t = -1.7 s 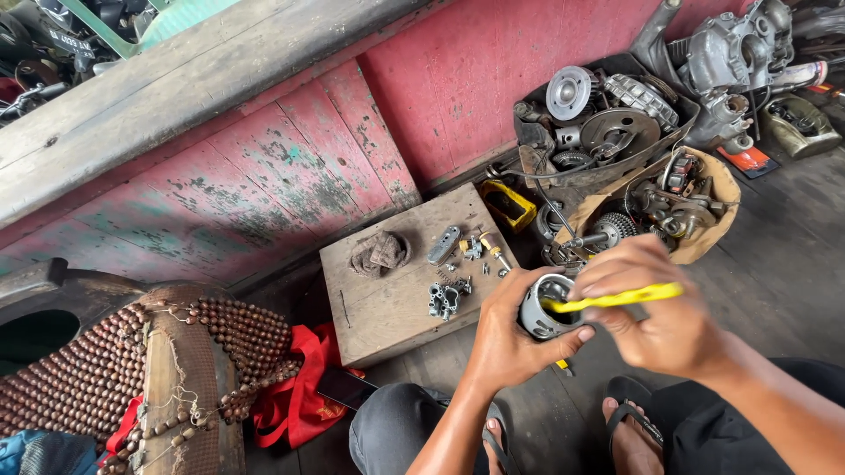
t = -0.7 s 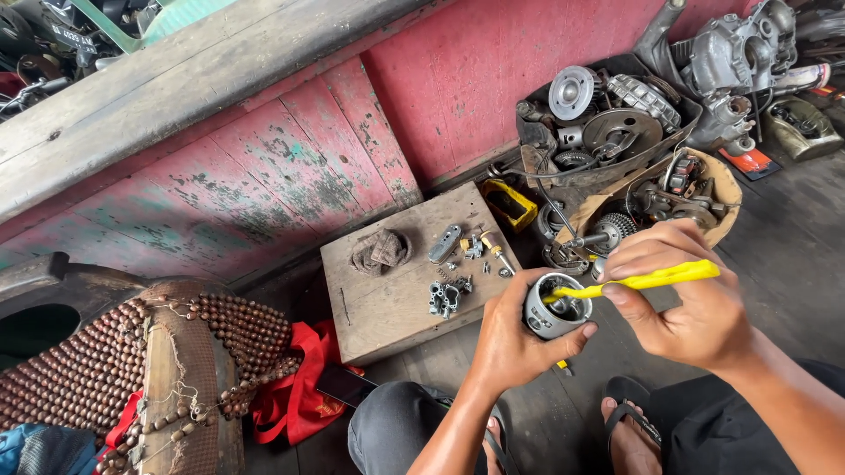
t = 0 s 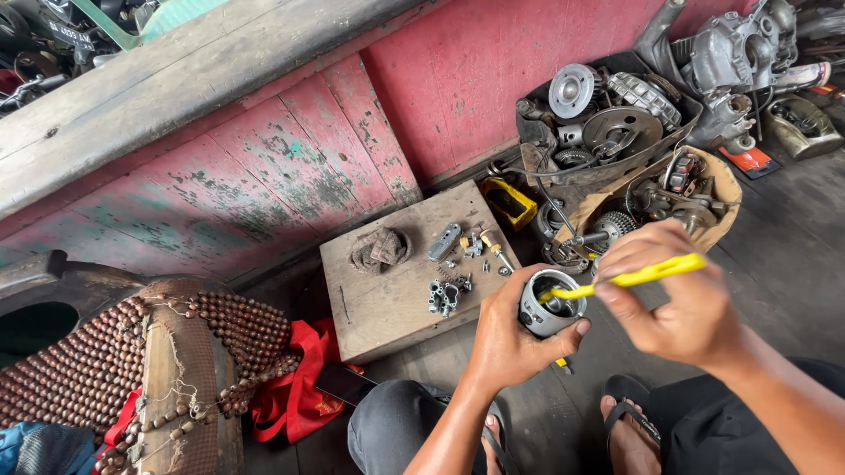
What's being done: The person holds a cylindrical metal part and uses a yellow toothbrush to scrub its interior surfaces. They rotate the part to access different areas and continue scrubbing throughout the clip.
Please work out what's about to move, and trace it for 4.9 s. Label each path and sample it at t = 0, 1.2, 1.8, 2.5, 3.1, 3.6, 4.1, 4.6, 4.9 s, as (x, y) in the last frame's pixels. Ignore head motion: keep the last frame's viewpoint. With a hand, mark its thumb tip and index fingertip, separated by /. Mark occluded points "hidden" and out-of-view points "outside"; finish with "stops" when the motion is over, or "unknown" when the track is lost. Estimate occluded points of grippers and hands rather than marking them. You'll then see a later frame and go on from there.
yellow toothbrush-style brush: (623, 280) (621, 276) (620, 272) (603, 299) (609, 295) (620, 291) (605, 308) (603, 302) (604, 301)
left hand: (583, 325)/(554, 271) (579, 324)/(549, 271) (577, 321)/(545, 269) (576, 324)/(546, 273) (582, 327)/(542, 276) (581, 326)/(553, 273) (583, 321)/(551, 274) (582, 323)/(533, 275) (580, 322)/(535, 278)
right hand: (598, 285)/(608, 276) (600, 277)/(611, 272) (599, 276)/(611, 270) (570, 308)/(583, 295) (580, 307)/(590, 293) (591, 300)/(604, 286) (579, 312)/(590, 299) (576, 313)/(590, 302) (580, 313)/(583, 302)

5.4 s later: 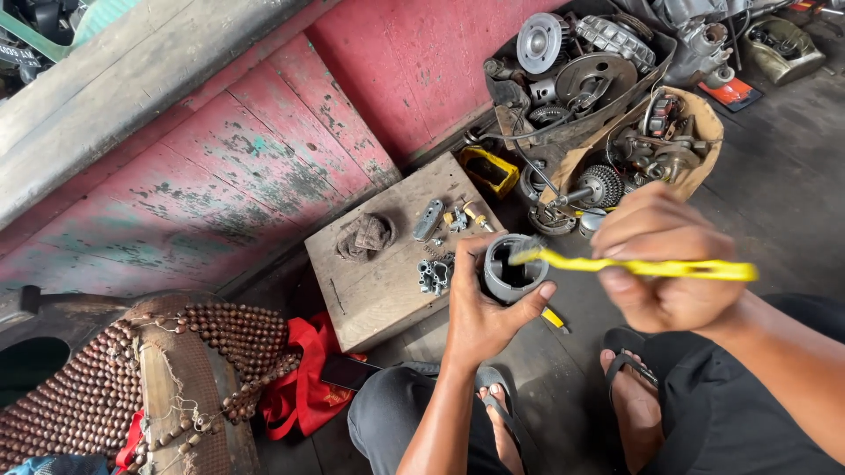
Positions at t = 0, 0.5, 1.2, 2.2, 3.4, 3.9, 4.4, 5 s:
silver cylindrical metal piston: (515, 268) (518, 267) (515, 266) (518, 268) (510, 262) (504, 266) (497, 268) (492, 267)
yellow toothbrush-style brush: (632, 267) (610, 267) (617, 274) (633, 248) (629, 246) (626, 256) (619, 275) (609, 288)
left hand: (550, 286)/(506, 244) (549, 286)/(515, 243) (541, 284)/(501, 247) (540, 287)/(499, 255) (521, 278)/(499, 245) (489, 257)/(492, 250) (477, 255)/(486, 251) (474, 257)/(483, 247)
right hand: (607, 264)/(623, 256) (576, 271)/(592, 258) (582, 277)/(598, 262) (612, 246)/(615, 237) (602, 254)/(602, 241) (598, 254)/(600, 243) (593, 275)/(592, 261) (590, 291)/(593, 278)

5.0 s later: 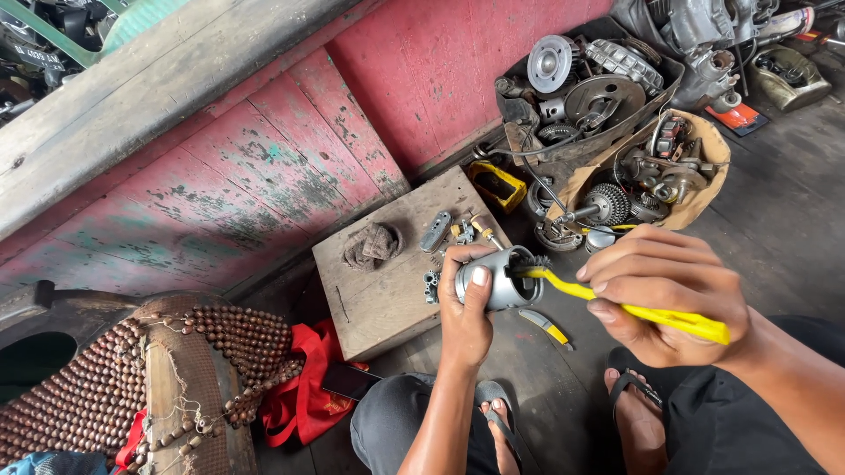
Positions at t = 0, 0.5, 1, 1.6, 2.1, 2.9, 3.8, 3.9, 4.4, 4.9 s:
silver cylindrical metal piston: (500, 280) (501, 276) (496, 280) (494, 272) (496, 265) (487, 283) (481, 283) (476, 281) (468, 284) (466, 282)
yellow toothbrush-style brush: (618, 303) (612, 322) (661, 251) (674, 237) (655, 290) (620, 307) (606, 304) (602, 303) (591, 310) (591, 303)
left hand: (483, 270)/(492, 259) (478, 270)/(491, 256) (452, 272)/(488, 253) (443, 260)/(484, 247) (475, 279)/(469, 250) (476, 271)/(476, 263) (479, 272)/(471, 266) (473, 270)/(466, 260) (461, 267)/(459, 264) (458, 268)/(455, 263)
right hand: (599, 305)/(602, 293) (582, 320)/(597, 309) (657, 252)/(663, 236) (667, 232)/(676, 223) (638, 277)/(671, 285) (593, 313)/(601, 296) (570, 309)/(591, 300) (568, 311)/(573, 295) (556, 312)/(594, 309) (562, 312)/(578, 301)

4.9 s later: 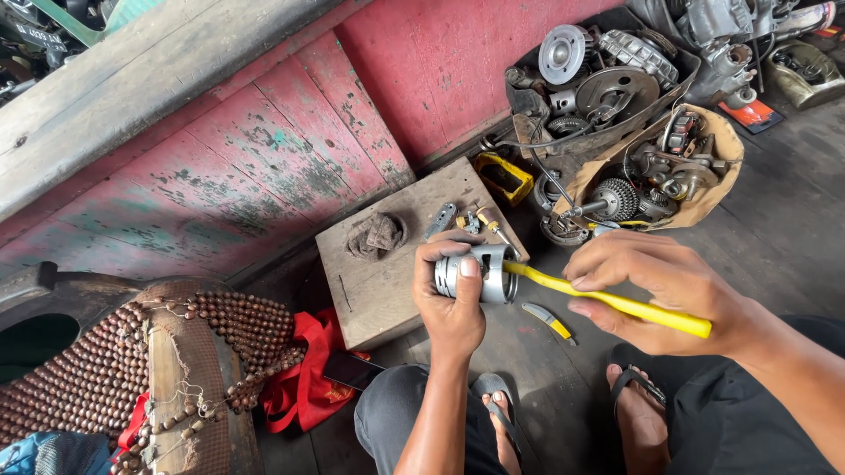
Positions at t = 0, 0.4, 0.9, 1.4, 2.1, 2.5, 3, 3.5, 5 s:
silver cylindrical metal piston: (477, 273) (474, 273) (479, 275) (485, 277) (472, 275) (472, 274) (489, 259) (499, 255) (517, 262)
yellow toothbrush-style brush: (606, 298) (607, 291) (606, 316) (600, 319) (603, 317) (602, 316) (605, 277) (612, 269) (624, 268)
left hand: (469, 259)/(466, 254) (469, 260)/(463, 246) (471, 261)/(468, 250) (484, 264)/(476, 250) (470, 264)/(462, 250) (470, 261)/(464, 247) (463, 252)/(471, 232) (477, 251)/(480, 237) (501, 269)/(498, 245)
right hand: (576, 306)/(593, 295) (584, 295)/(585, 287) (577, 311)/(596, 308) (562, 307)/(589, 307) (571, 307)/(596, 309) (569, 306)/(594, 304) (580, 284)/(593, 264) (575, 276)/(581, 260) (585, 267)/(593, 256)

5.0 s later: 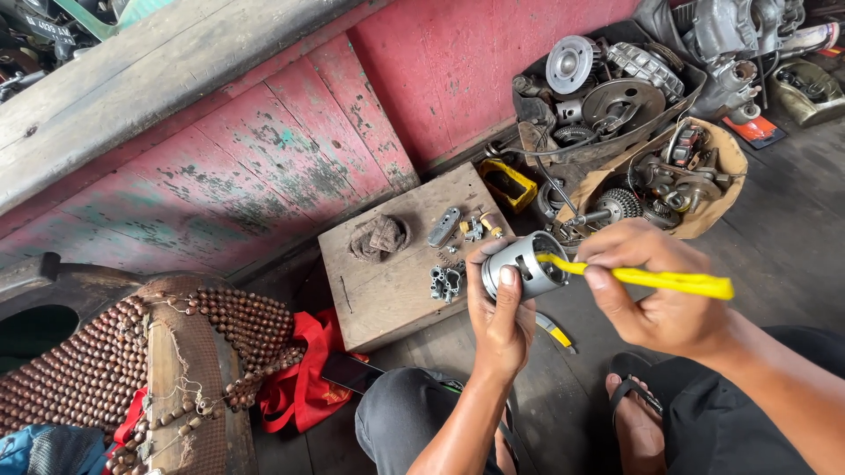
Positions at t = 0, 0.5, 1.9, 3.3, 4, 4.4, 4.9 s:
silver cylindrical metal piston: (524, 267) (521, 267) (509, 263) (540, 277) (536, 272) (538, 274) (545, 276)
yellow toothbrush-style brush: (632, 276) (648, 267) (712, 240) (641, 286) (651, 279) (629, 282) (650, 274)
left hand: (508, 273)/(505, 250) (503, 275)/(500, 248) (466, 263)/(488, 242) (495, 249)/(552, 255) (497, 251)/(541, 252) (500, 253)/(552, 259) (502, 252)/(543, 257)
right hand: (593, 274)/(602, 263) (614, 259)/(633, 255) (683, 232)/(700, 212) (594, 287)/(599, 274) (613, 278)/(615, 267) (585, 290)/(586, 282) (602, 280)/(605, 268)

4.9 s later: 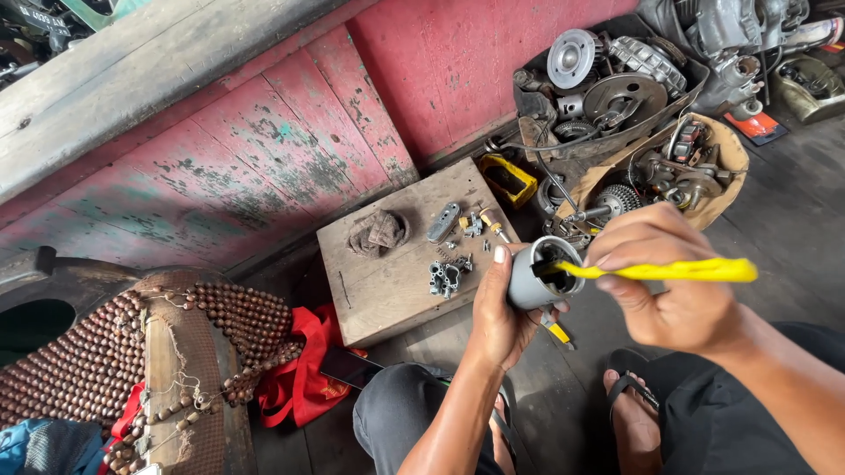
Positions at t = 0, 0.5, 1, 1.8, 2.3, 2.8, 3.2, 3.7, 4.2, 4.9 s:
silver cylindrical metal piston: (544, 273) (534, 270) (538, 273) (540, 274) (542, 275) (519, 273) (520, 277) (535, 275) (535, 272) (528, 273)
yellow toothbrush-style brush: (650, 272) (652, 277) (629, 297) (651, 289) (644, 294) (710, 266) (695, 288) (663, 305) (627, 319) (627, 324)
left hand: (501, 250)/(542, 255) (495, 247)/(535, 256) (498, 247)/(547, 260) (499, 249)/(539, 260) (500, 249)/(544, 261) (482, 249)/(540, 260) (490, 259)/(537, 263) (502, 255)/(533, 256) (500, 254)/(530, 250) (492, 255)/(526, 252)
right hand: (601, 278)/(605, 266) (614, 277)/(613, 265) (583, 295)/(585, 286) (608, 287)/(609, 275) (591, 290)/(596, 278) (669, 253)/(678, 246) (648, 280)/(655, 266) (623, 298)/(630, 286) (585, 305)/(604, 297) (587, 316)/(604, 309)

